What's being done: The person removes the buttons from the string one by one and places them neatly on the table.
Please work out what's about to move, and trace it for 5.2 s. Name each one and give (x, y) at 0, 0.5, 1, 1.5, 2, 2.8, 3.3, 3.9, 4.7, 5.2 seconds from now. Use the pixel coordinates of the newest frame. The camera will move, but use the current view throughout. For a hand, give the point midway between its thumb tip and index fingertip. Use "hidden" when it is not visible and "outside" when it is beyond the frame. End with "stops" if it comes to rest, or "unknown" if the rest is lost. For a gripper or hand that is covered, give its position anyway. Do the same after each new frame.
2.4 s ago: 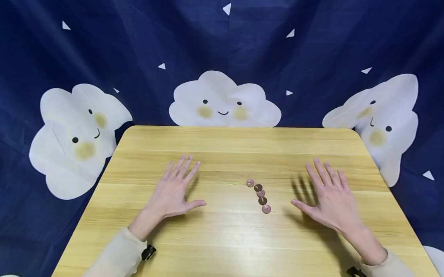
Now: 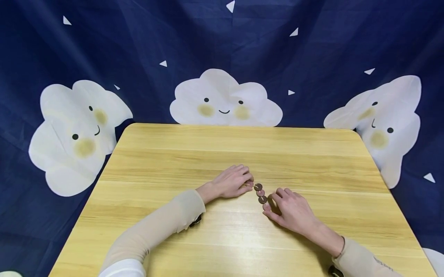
pink button: (250, 184) (248, 184) (245, 184) (241, 183) (237, 183) stops
dark brown button: (258, 187) (256, 187) (254, 187) (250, 185) (246, 185) (244, 184) stops
yellow string with buttons: (261, 193) (260, 192) (259, 191) (255, 189) (252, 186) (250, 184) (250, 185) (248, 184) stops
left hand: (252, 186) (249, 187) (247, 187) (242, 186) (239, 186) stops
right hand: (267, 209) (269, 203) (268, 199) (264, 193) (261, 189) (257, 186) (250, 185) (244, 185) stops

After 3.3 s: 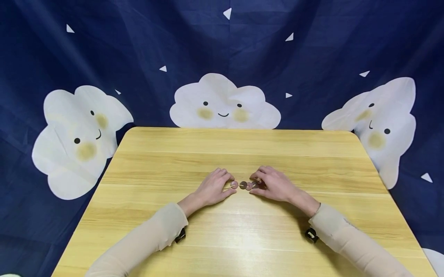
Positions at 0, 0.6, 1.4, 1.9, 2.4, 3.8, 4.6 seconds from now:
pink button: (234, 185) (234, 185) (234, 185) (234, 184) (233, 183) (221, 181) (217, 180)
yellow string with buttons: (249, 186) (247, 185) (244, 186) (244, 185) (244, 186) (240, 185) (239, 185)
left hand: (234, 187) (234, 187) (234, 187) (235, 186) (234, 186) (222, 183) (217, 183)

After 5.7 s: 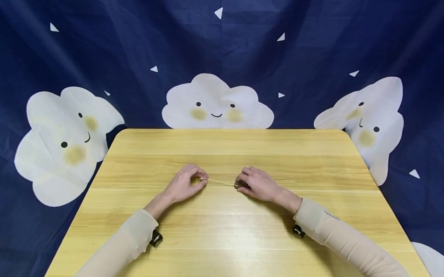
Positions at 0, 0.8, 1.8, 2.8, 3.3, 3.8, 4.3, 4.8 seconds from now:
pink button: (203, 178) (197, 176) (192, 162) (196, 155) stops
left hand: (205, 180) (198, 177) (192, 163) (195, 155) (196, 154) (197, 155) (197, 157) (205, 165)

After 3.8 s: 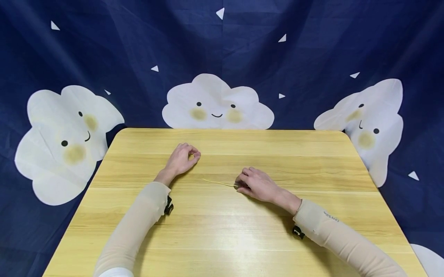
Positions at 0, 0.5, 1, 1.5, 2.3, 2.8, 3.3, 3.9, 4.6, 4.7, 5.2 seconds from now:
yellow string with buttons: (233, 186) (233, 186) (233, 186) (232, 186) (234, 186) (241, 186) stops
left hand: (197, 155) (197, 157) (205, 165) (218, 178) (230, 187) (230, 189) (229, 190) (229, 191) (235, 188) stops

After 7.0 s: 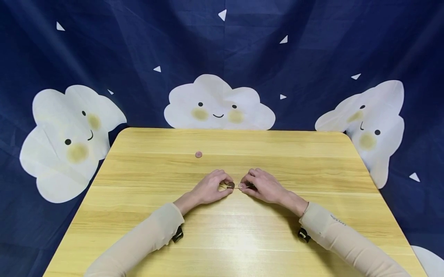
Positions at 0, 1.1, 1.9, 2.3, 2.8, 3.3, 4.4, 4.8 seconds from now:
dark brown button: (231, 185) (220, 180) (213, 180) (208, 179) (204, 178) (199, 177) (190, 164) (189, 161)
left hand: (231, 188) (220, 183) (212, 183) (208, 182) (204, 182) (199, 181) (188, 166) (188, 162)

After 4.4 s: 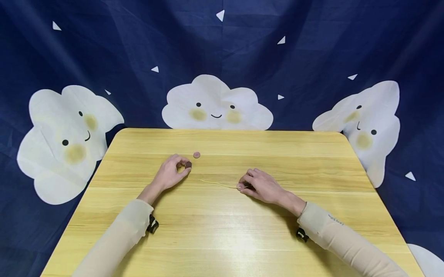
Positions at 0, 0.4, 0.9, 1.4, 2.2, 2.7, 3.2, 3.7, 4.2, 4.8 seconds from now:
dark brown button: (188, 165) (187, 161) (188, 158) stops
left hand: (187, 167) (186, 163) (187, 159) (188, 157) (188, 157) (188, 156) (188, 156) (201, 166) (216, 176) (229, 185)

